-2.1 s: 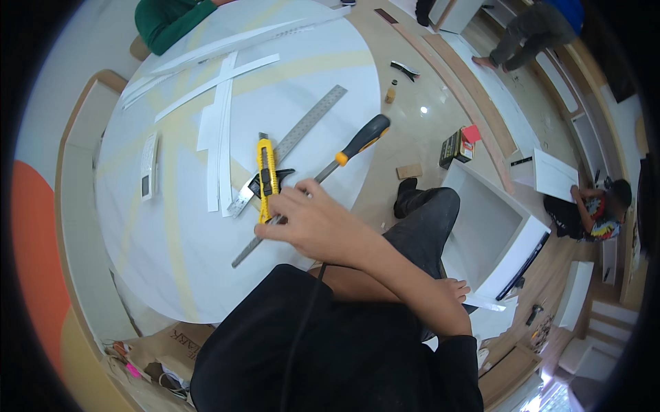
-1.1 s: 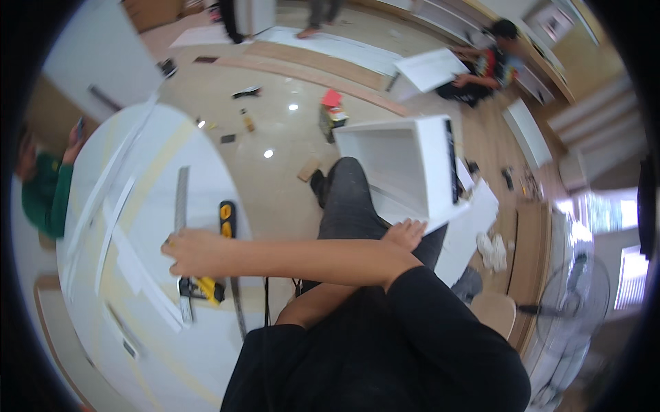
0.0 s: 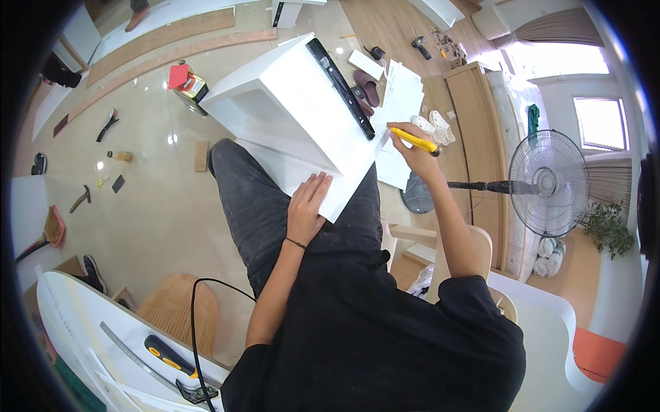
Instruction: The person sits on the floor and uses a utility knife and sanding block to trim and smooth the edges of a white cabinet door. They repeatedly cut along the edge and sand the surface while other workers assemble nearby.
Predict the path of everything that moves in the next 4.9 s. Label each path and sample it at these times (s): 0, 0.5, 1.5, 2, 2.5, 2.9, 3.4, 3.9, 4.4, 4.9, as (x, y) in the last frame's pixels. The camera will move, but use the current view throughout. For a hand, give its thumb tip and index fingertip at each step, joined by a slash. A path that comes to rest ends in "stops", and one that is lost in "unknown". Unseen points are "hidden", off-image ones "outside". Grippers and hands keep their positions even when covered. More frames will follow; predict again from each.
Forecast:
yellow utility knife: (415, 140) (402, 153) (407, 151) (404, 151) (397, 167) (379, 204) (345, 271) (403, 136) (395, 139) (371, 194)
right hand: (391, 136)/(390, 128) (392, 149)/(386, 131) (391, 141)/(389, 130) (391, 141)/(390, 131) (385, 154)/(383, 139) (370, 189)/(362, 170) (336, 248)/(323, 229) (392, 141)/(390, 131) (390, 145)/(388, 135) (366, 188)/(361, 173)

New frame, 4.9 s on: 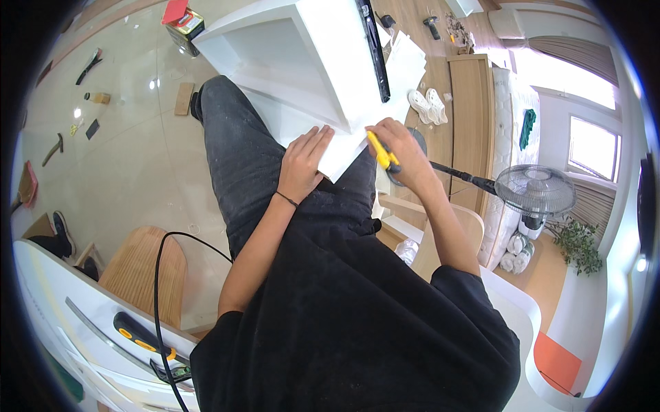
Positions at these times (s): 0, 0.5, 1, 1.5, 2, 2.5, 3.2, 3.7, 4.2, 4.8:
yellow utility knife: (383, 152) (334, 235) (422, 130) (416, 124) (386, 161) (333, 241) (408, 120) (403, 122) (374, 162) (340, 248)
left hand: (322, 166)/(331, 129) (321, 163)/(331, 129) (340, 167)/(342, 141) (316, 165)/(336, 138) (312, 160)/(322, 131) (312, 158)/(320, 129) (311, 159)/(320, 129) (311, 159)/(320, 130) stops
right hand: (373, 146)/(370, 129) (332, 215)/(316, 199) (401, 109)/(401, 97) (398, 104)/(399, 92) (369, 137)/(372, 120) (315, 214)/(307, 197) (394, 102)/(399, 88) (393, 105)/(398, 90) (367, 141)/(368, 119) (317, 213)/(316, 198)

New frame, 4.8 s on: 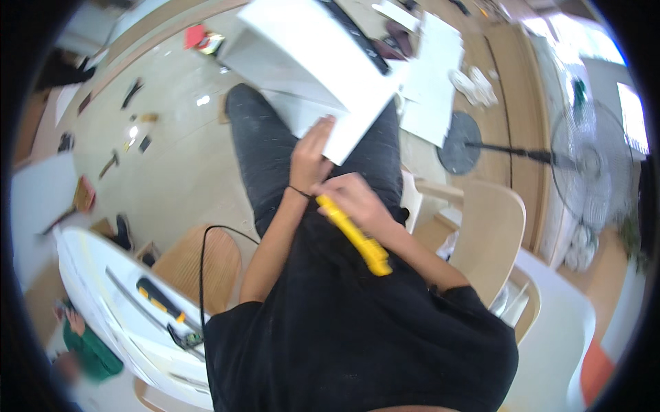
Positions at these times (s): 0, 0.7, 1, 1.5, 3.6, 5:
yellow utility knife: (354, 234) (158, 246) (157, 338) (161, 324) stops
white drawer with black slide rail: (311, 68) (282, 67) (278, 69) (293, 65) (250, 22) (292, 60)
dark sanding block: (145, 144) (145, 144) (145, 144) (145, 144) (145, 144) (160, 151)
left hand: (332, 149)/(334, 119) (367, 142)/(363, 131) (356, 126)/(351, 124) (316, 124)/(316, 128) (101, 136)/(98, 140) (174, 148)/(169, 150)
right hand: (329, 198)/(326, 183) (189, 244)/(171, 223) (160, 323)/(150, 317) (170, 298)/(143, 292) (284, 66)/outside outside

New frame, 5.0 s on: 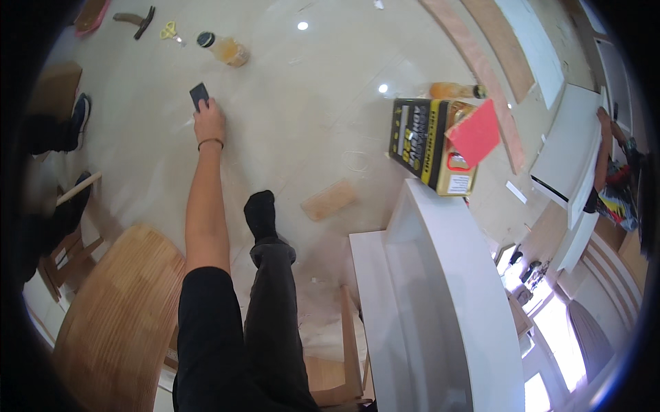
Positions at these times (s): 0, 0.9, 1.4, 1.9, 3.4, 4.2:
white drawer with black slide rail: (438, 299) outside outside outside outside outside
dark sanding block: (199, 97) (402, 349) outside outside (429, 411) (422, 411)
left hand: (219, 112)/(211, 103) outside/(454, 403) outside outside outside outside/(512, 411)
right hand: (519, 395)/(527, 381) outside/(486, 404) outside outside outside outside

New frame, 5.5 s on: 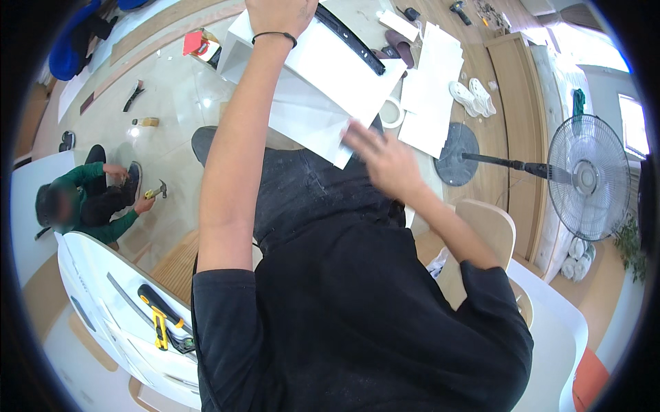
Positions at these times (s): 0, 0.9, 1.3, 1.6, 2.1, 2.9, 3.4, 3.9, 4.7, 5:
dark sanding block: (357, 139) (352, 150) (361, 126) (372, 96) (361, 135) (343, 157) (382, 93) (392, 79) (396, 67) (395, 72)
right hand: (372, 160)/(343, 138) (374, 160)/(346, 138) (380, 145)/(354, 119) (389, 126)/(362, 93) (382, 148)/(345, 125) (368, 166)/(333, 146) (395, 122)/(373, 88) (404, 107)/(383, 76) (404, 93)/(389, 62) (409, 96)/(389, 69)

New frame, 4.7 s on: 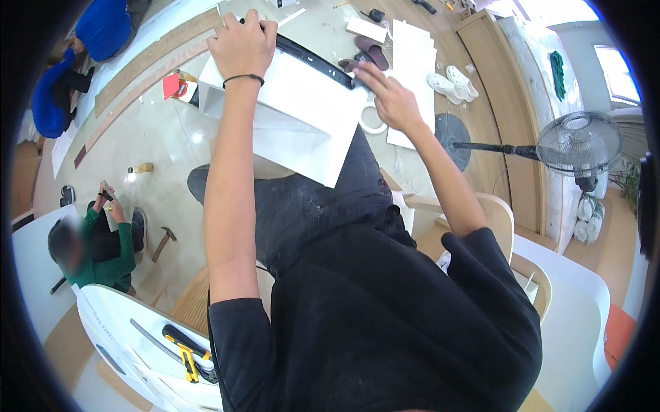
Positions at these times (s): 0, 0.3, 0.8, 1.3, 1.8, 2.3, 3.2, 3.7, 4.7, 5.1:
white drawer with black slide rail: (291, 105) (289, 106) (291, 102) (291, 102) (293, 104) (292, 102) (291, 106) (289, 105) (290, 99) (283, 90)
dark sanding block: (366, 77) (367, 82) (359, 105) (356, 118) (357, 105) (358, 104) (344, 143) (334, 177) (368, 88) (369, 88)
left hand: (263, 22)/(250, 23) (264, 22)/(251, 23) (264, 23)/(251, 25) (262, 21)/(249, 23) (264, 21)/(250, 23) (263, 23)/(249, 24) (265, 22)/(249, 22) (261, 19)/(246, 17) (270, 43)/(259, 30) (350, 127)/(347, 99)
right hand: (380, 101)/(358, 75) (386, 102)/(360, 80) (376, 115)/(348, 99) (375, 120)/(348, 105) (372, 130)/(344, 109) (375, 131)/(346, 105) (364, 159)/(330, 143) (357, 182)/(318, 171) (347, 92)/(361, 73) (355, 88)/(362, 73)

